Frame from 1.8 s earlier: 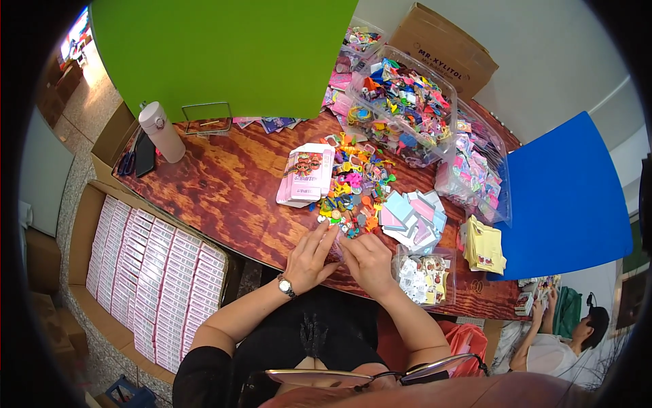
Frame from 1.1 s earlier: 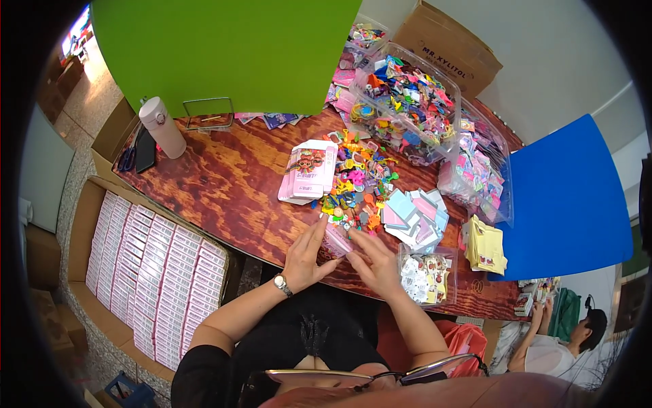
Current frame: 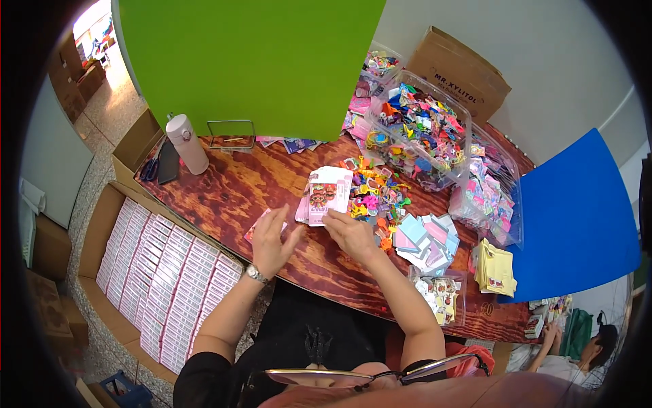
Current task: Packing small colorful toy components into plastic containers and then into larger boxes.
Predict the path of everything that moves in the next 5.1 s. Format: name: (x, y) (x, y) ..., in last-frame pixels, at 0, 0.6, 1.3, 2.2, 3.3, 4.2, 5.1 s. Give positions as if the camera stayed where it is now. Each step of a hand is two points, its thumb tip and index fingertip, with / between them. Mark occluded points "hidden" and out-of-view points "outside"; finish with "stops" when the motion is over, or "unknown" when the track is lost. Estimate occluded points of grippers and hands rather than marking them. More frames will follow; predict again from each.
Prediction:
pink printed carton: (325, 200) (324, 228) (334, 248) (332, 252) (341, 250) (335, 257) (333, 256)
light blue card: hidden hidden hidden (411, 230) (413, 232) (351, 261) hidden
left hand: (298, 229)/(285, 204) (334, 250)/(309, 210) (335, 260)/(331, 233) (333, 264)/(327, 227) (351, 265)/(334, 239) (343, 269)/(333, 241) (338, 272)/(325, 239)
right hand: (331, 230)/(328, 221) (334, 268)/(335, 253) (347, 250)/(344, 240) (342, 262)/(345, 245) (427, 234)/(430, 228) (360, 264)/(352, 253) (379, 236)/(380, 229)

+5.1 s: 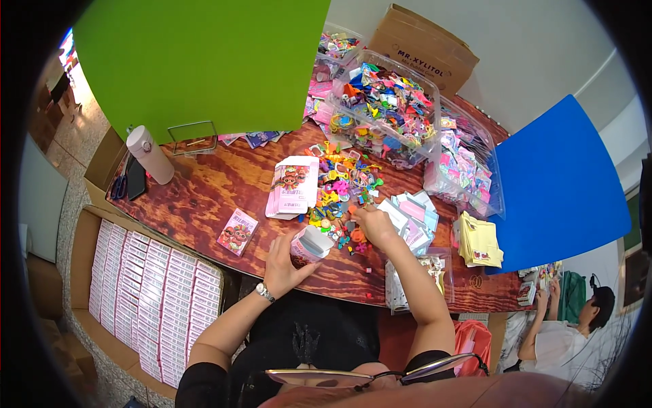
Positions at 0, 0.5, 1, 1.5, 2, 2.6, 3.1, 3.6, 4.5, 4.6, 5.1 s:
pink printed carton: (309, 248) (311, 245) (308, 247) (308, 245) (312, 246) (327, 251) (329, 260) (327, 257) (330, 259) (339, 257) (337, 253)
orange plastic toy: (358, 236) (357, 237) (356, 238) hidden hidden (339, 249) (350, 258) (348, 255) (349, 257) (354, 257) hidden
small white sticker: hidden hidden hidden hidden hidden hidden hidden hidden (407, 273) (404, 266) (346, 250)
left hand: (316, 263)/(298, 231) (320, 262)/(301, 229) (317, 264)/(298, 231) (315, 264)/(296, 231) (319, 264)/(304, 230) (329, 273)/(323, 231) (333, 278)/(325, 242) (329, 275)/(320, 240) (332, 276)/(324, 242) (337, 274)/(330, 242) (339, 272)/(331, 235)
right hand: (354, 220)/(355, 213) (357, 231)/(356, 223) (354, 244)/(353, 226) (352, 235)/(343, 225) (334, 244)/(330, 234) (424, 248)/(422, 241) (390, 275)/(400, 263) (407, 273)/(410, 269) (406, 272)/(409, 269) (406, 264)/(409, 261) (351, 256)/(354, 252)

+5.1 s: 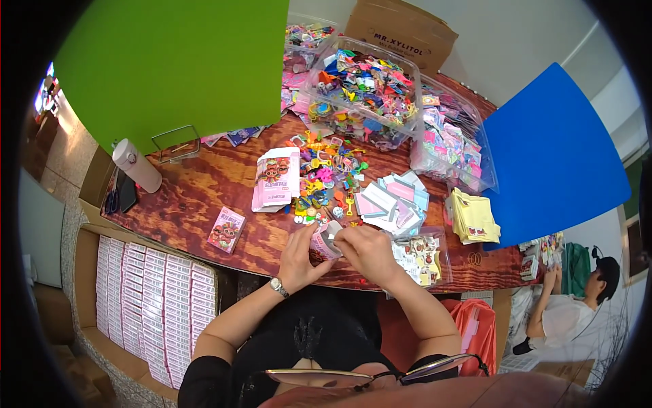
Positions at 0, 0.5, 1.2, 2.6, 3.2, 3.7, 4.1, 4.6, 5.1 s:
pink printed carton: (325, 241) (318, 237) (313, 242) (287, 245) (293, 245) (291, 248) (288, 248) (286, 247) (282, 245)
left hand: (330, 260)/(316, 223) (329, 255)/(308, 224) (326, 259)/(302, 218) (303, 260)/(262, 218) (307, 260)/(274, 223) (307, 263)/(280, 224) (306, 264)/(288, 229) (297, 266)/(286, 230) (294, 262)/(279, 229)
right hand: (338, 243)/(340, 238) (335, 251)/(335, 238) (330, 249)/(328, 239) (306, 255)/(299, 231) (308, 253)/(298, 234) (308, 253)/(298, 235) (307, 254)/(296, 235) (305, 254)/(296, 233) (304, 251)/(300, 242)

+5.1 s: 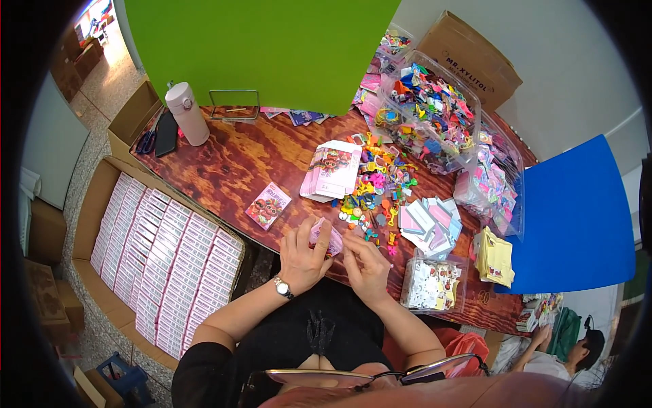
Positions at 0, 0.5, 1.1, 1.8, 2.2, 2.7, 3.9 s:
pink printed carton: (327, 238) (326, 237) (294, 213) (247, 201) stops
pink printed carton: (333, 168) (333, 168) (333, 168) (338, 177) (322, 202) (340, 227) (329, 232)
left hand: (328, 256)/(329, 221) (327, 256)/(326, 221) (305, 226)/(301, 192) (309, 213)/(289, 176) (339, 224)/(313, 188) (338, 244)/(332, 216) (329, 248)/(320, 205)
right hand: (347, 249)/(346, 239) (345, 245)/(345, 237) (340, 229)/(339, 221) (343, 211)/(341, 195) (333, 264)/(325, 254) (338, 245)/(341, 229) (345, 247)/(344, 225)

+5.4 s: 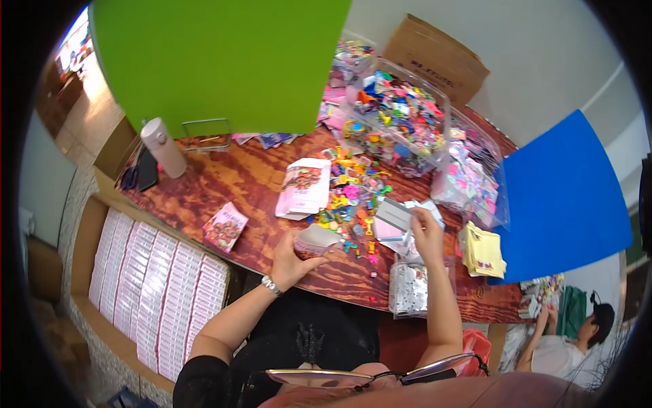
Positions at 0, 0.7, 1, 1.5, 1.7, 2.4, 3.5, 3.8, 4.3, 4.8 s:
pink printed carton: (315, 244) (309, 247) (305, 255) (303, 249) (304, 248) (302, 247) (321, 250) stops
gray-bordered card: (393, 215) (319, 249) hidden hidden hidden hidden hidden hidden hidden hidden
left hand: (325, 259)/(304, 233) (322, 259)/(305, 231) (311, 268)/(300, 241) (309, 264)/(289, 236) (310, 264)/(289, 236) (310, 264)/(288, 235) (324, 265)/(315, 230) (323, 267)/(314, 232) (327, 270)/(316, 235) (326, 272)/(317, 237)
right hand: (412, 218)/(411, 211) (329, 251)/(321, 242) (318, 263)/(310, 249) (339, 221)/(339, 210) (341, 219)/(339, 211) (336, 216)/(335, 208) (398, 279)/(402, 269) (398, 278)/(403, 276) (425, 279)/(428, 277) (435, 281)/(430, 268)

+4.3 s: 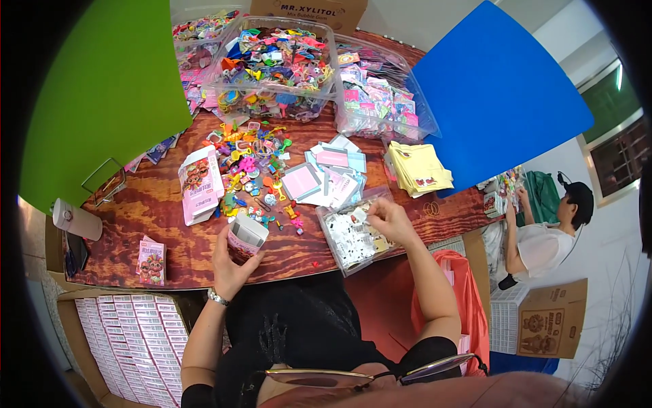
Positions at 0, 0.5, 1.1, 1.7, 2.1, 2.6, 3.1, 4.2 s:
pink printed carton: (246, 239) (248, 240) (251, 240) (269, 237) (261, 236) (254, 233) (259, 236) (249, 240)
small yellow sticker: hidden hidden (362, 216) (340, 210) hidden hidden hidden hidden
left hand: (259, 254)/(233, 224) (260, 256)/(236, 225) (262, 258)/(237, 228) (277, 256)/(252, 225) (276, 253)/(245, 222) (272, 250)/(234, 220) (274, 258)/(247, 232) (265, 255)/(229, 224)
right hand: (367, 219)/(369, 216) (380, 217)/(368, 206) (369, 219)/(368, 215) (346, 213)/(347, 203) (273, 244)/(264, 236) (276, 242)/(269, 227) (272, 240)/(268, 224) (263, 242)/(251, 232)

